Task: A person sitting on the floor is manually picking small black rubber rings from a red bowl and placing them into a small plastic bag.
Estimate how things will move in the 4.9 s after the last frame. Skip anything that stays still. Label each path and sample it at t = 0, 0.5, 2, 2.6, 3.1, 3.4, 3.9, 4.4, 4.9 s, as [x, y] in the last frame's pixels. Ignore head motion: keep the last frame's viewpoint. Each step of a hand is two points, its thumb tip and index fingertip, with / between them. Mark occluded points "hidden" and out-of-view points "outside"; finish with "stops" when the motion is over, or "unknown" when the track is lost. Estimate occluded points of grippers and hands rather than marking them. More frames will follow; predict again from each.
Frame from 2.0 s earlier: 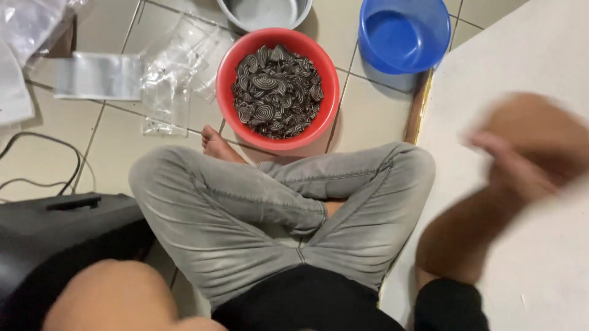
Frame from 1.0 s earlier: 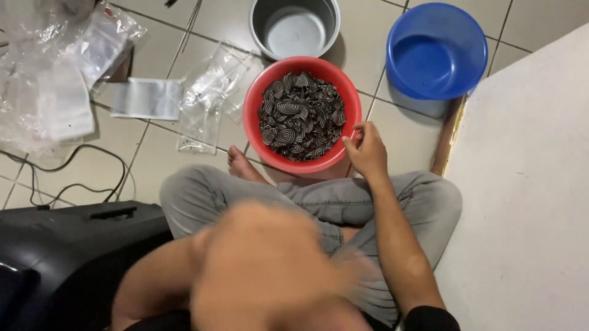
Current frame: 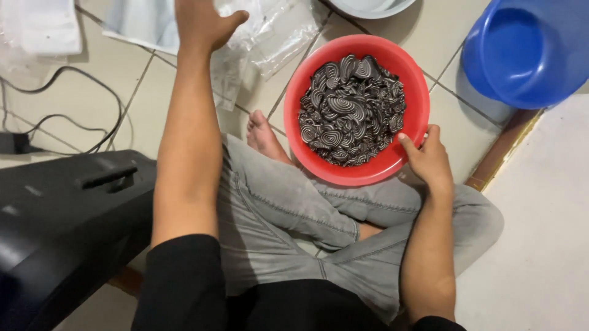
red plastic bowl of dark spiral pieces: [356, 110] [355, 112] [353, 124] stops
small clear plastic bag: [235, 41] [228, 34] [361, 133] [359, 129] [367, 131] [366, 134] [354, 139] [357, 139] [346, 147]
left hand: [242, 15]/outside [229, 17]/outside [322, 110]/[324, 60] [330, 121]/[336, 79] [330, 119]/[341, 67] [330, 123]/[346, 70] [334, 138]/[338, 76] [331, 141]/[337, 78] [326, 144]/[343, 91]
right hand: [403, 138]/[420, 132] [417, 128]/[417, 133] [423, 139]/[449, 118] [390, 140]/[401, 134] [412, 125]/[415, 131] [385, 140]/[388, 137] [368, 156]/[383, 148] [374, 152]/[382, 150] [386, 140]/[389, 135]

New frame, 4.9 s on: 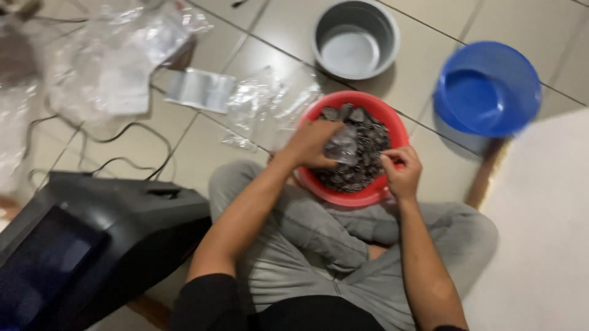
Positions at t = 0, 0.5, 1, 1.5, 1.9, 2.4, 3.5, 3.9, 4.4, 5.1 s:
small clear plastic bag: [340, 146] [353, 155] [346, 140] [346, 139] [349, 152] [347, 144] [343, 132] [340, 134] [345, 138] [345, 137]
left hand: [334, 164]/[342, 123] [338, 169]/[360, 130] [342, 160]/[351, 114] [341, 162]/[349, 115] [339, 169]/[357, 127] [339, 162]/[353, 117] [345, 153]/[345, 105] [346, 156]/[345, 110] [346, 159]/[350, 113] [345, 159]/[349, 114]
right hand: [382, 157]/[384, 154] [359, 167]/[358, 161] [371, 179]/[377, 171] [372, 175]/[378, 174] [374, 160]/[377, 158] [370, 165]/[372, 159] [483, 301]/[537, 278] [378, 181]/[385, 170] [369, 183]/[378, 177] [366, 185]/[377, 178]

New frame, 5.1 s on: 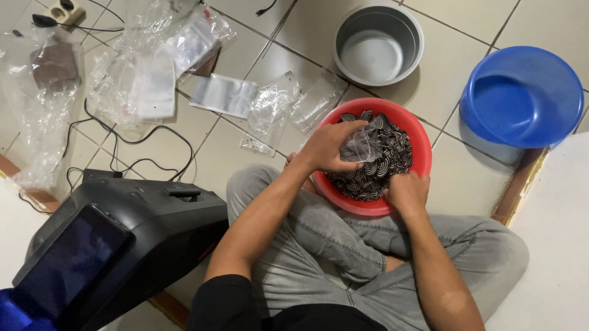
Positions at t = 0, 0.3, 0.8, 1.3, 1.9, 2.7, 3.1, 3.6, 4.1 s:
small clear plastic bag: [362, 145] [361, 146] [350, 142] [364, 166] [356, 153] [354, 151] [361, 162] [357, 155] [357, 158]
left hand: [361, 167]/[367, 122] [360, 168]/[367, 123] [354, 167]/[357, 119] [358, 185]/[378, 138] [361, 175]/[365, 123] [359, 176]/[362, 125] [357, 184]/[367, 136] [357, 178]/[363, 128] [353, 180]/[363, 134]
right hand: [386, 194]/[398, 188] [387, 194]/[398, 189] [387, 176]/[393, 174] [373, 173]/[379, 165] [384, 192]/[394, 183] [389, 186]/[401, 184] [386, 167]/[386, 159] [386, 192]/[395, 184] [387, 170]/[390, 168]

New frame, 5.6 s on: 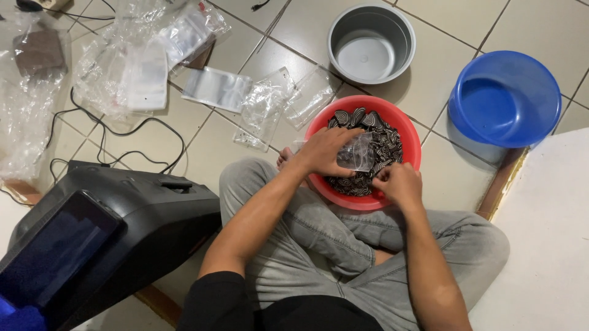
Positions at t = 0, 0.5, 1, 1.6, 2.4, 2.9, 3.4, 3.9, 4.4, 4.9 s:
small clear plastic bag: [355, 154] [357, 153] [356, 143] [356, 141] [357, 140] [354, 142] [355, 142] [356, 142] [353, 141] [355, 152]
left hand: [353, 175]/[361, 129] [355, 175]/[362, 129] [354, 164]/[360, 119] [355, 161]/[359, 118] [356, 159]/[357, 119] [358, 163]/[359, 119] [359, 164]/[359, 119] [358, 164]/[359, 119] [356, 163]/[358, 119] [350, 171]/[359, 130]
right hand: [374, 183]/[381, 182] [393, 166]/[398, 146] [469, 269]/[479, 204] [508, 261]/[538, 259] [421, 155]/[454, 119] [378, 193]/[387, 183] [375, 166]/[384, 159] [377, 189]/[389, 182] [373, 190]/[381, 185] [385, 163]/[391, 164]

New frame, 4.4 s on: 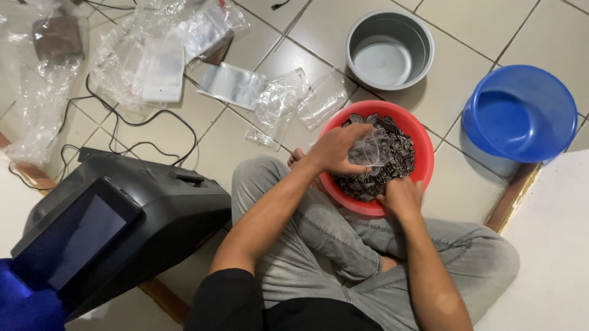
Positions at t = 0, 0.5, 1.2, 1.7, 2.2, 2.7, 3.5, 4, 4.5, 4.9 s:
small clear plastic bag: [367, 149] [368, 159] [369, 155] [368, 156] [372, 159] [371, 155] [371, 165] [371, 158] stops
left hand: [369, 171]/[373, 127] [361, 178]/[373, 138] [365, 177]/[374, 133] [365, 176]/[375, 134] [367, 181]/[378, 139] [368, 178]/[377, 134] [363, 184]/[380, 143] [368, 179]/[379, 137] stops
right hand: [381, 199]/[389, 195] [396, 173]/[403, 174] [383, 197]/[391, 190] [381, 192]/[390, 193] [397, 171]/[400, 164] [381, 198]/[394, 191] [386, 173]/[387, 164] [381, 199]/[391, 193] stops

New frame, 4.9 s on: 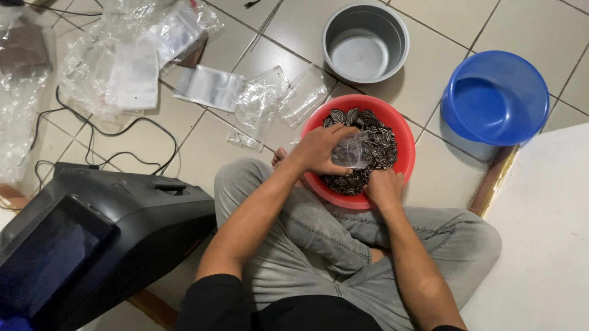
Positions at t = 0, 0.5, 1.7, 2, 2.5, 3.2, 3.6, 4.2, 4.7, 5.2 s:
left hand: [350, 173]/[357, 131] [345, 177]/[358, 134] [346, 175]/[353, 131] [346, 178]/[353, 133] [345, 179]/[359, 135] [354, 167]/[360, 120] [356, 165]/[357, 116] [354, 171]/[360, 120] [352, 174]/[358, 122] [353, 176]/[361, 125]
right hand: [365, 189]/[377, 183] [364, 165]/[365, 155] [366, 187]/[377, 181] [368, 187]/[379, 180] [356, 164]/[359, 156] [366, 185]/[377, 179] [368, 184]/[377, 180] stops

